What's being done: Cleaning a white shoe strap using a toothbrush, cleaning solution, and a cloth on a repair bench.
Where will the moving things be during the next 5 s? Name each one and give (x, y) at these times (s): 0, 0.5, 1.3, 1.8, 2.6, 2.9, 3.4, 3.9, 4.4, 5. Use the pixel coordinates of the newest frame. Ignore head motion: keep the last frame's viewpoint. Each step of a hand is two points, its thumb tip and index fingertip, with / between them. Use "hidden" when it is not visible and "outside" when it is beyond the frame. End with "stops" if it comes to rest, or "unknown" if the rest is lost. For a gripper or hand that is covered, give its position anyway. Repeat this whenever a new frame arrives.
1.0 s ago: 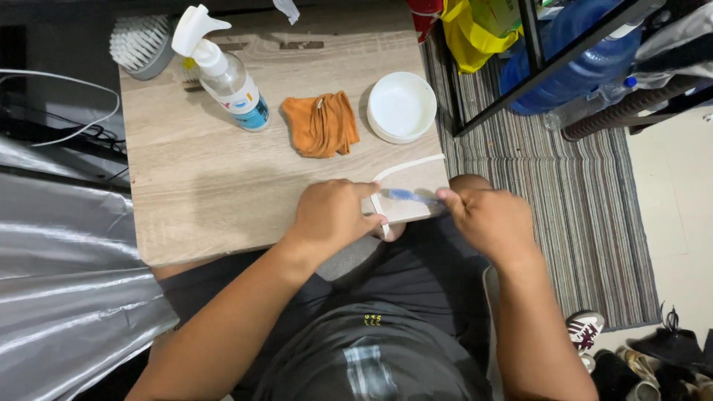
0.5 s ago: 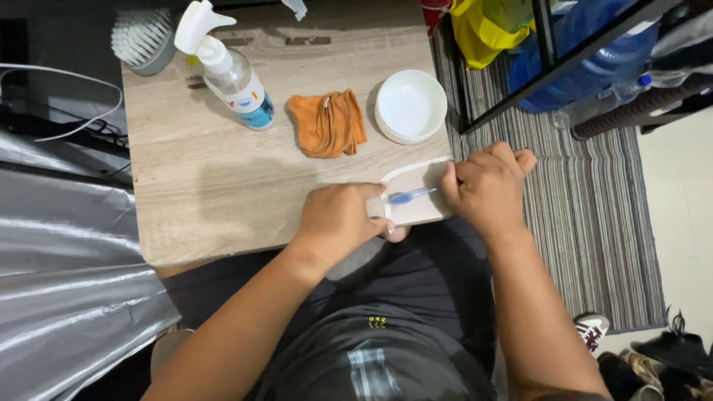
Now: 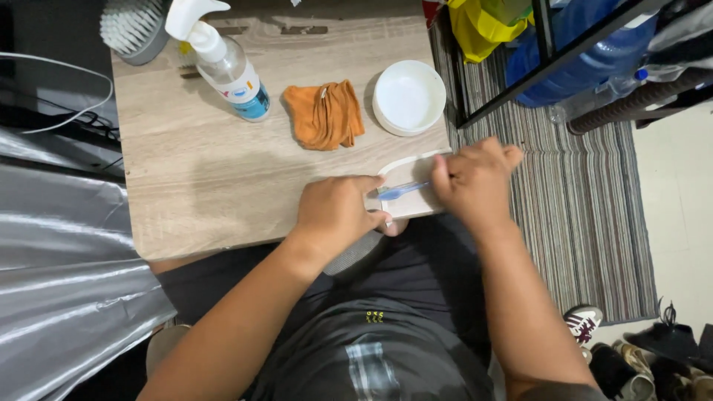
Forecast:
blue toothbrush: (405, 188) (398, 195) (432, 182) (427, 185) (407, 205) (403, 198) (428, 192) (420, 186) (408, 204) (410, 199)
right hand: (436, 159)/(447, 179) (433, 161)/(444, 181) (464, 156)/(473, 176) (458, 159)/(469, 180) (436, 175)/(446, 192) (434, 165)/(445, 184) (457, 167)/(467, 187) (452, 161)/(464, 181) (440, 171)/(450, 189) (439, 171)/(451, 191)

